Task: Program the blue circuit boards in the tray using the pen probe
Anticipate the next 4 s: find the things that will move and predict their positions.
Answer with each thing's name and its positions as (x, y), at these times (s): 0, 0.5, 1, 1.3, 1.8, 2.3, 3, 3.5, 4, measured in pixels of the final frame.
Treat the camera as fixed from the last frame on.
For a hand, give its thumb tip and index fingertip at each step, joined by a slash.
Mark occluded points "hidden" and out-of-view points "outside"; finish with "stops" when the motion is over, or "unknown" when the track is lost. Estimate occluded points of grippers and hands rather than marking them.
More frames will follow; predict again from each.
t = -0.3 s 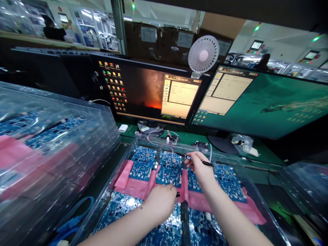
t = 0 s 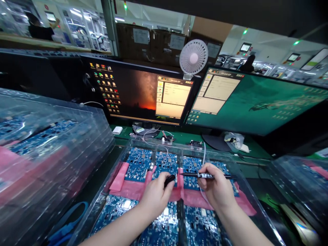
black marker pen (pen probe): (206, 176) (207, 183) (198, 190) (202, 196) (172, 202) (173, 206) (175, 209) (177, 213) (178, 210)
black pen cap: (170, 180) (170, 184) (177, 192) (180, 199) (169, 181) (170, 184) (172, 183) (174, 184) (175, 184)
white programming cable: (163, 147) (163, 147) (163, 147) (163, 147) (164, 146) (163, 147) (163, 150) (150, 153) (156, 164)
left hand: (171, 182)/(172, 179) (171, 187)/(174, 182) (178, 199)/(182, 195) (181, 204)/(188, 202) (163, 161)/(160, 161) (162, 160)/(160, 163) (163, 160)/(159, 161) (158, 178)/(156, 180) (156, 214)/(153, 220)
right hand: (206, 166)/(201, 173) (201, 173)/(198, 181) (192, 179)/(183, 185) (195, 182)/(178, 188) (167, 204)/(164, 188) (170, 208)/(165, 188) (175, 209)/(167, 189) (180, 208)/(169, 189) (181, 207)/(171, 189)

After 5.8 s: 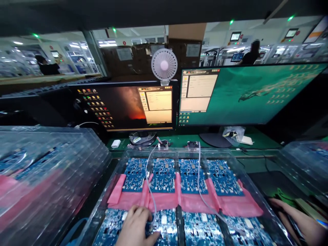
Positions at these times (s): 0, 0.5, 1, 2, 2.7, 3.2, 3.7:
black marker pen (pen probe): hidden hidden outside (185, 230) outside outside outside
left hand: (153, 233)/(152, 223) (151, 236)/(149, 216) outside outside outside unknown

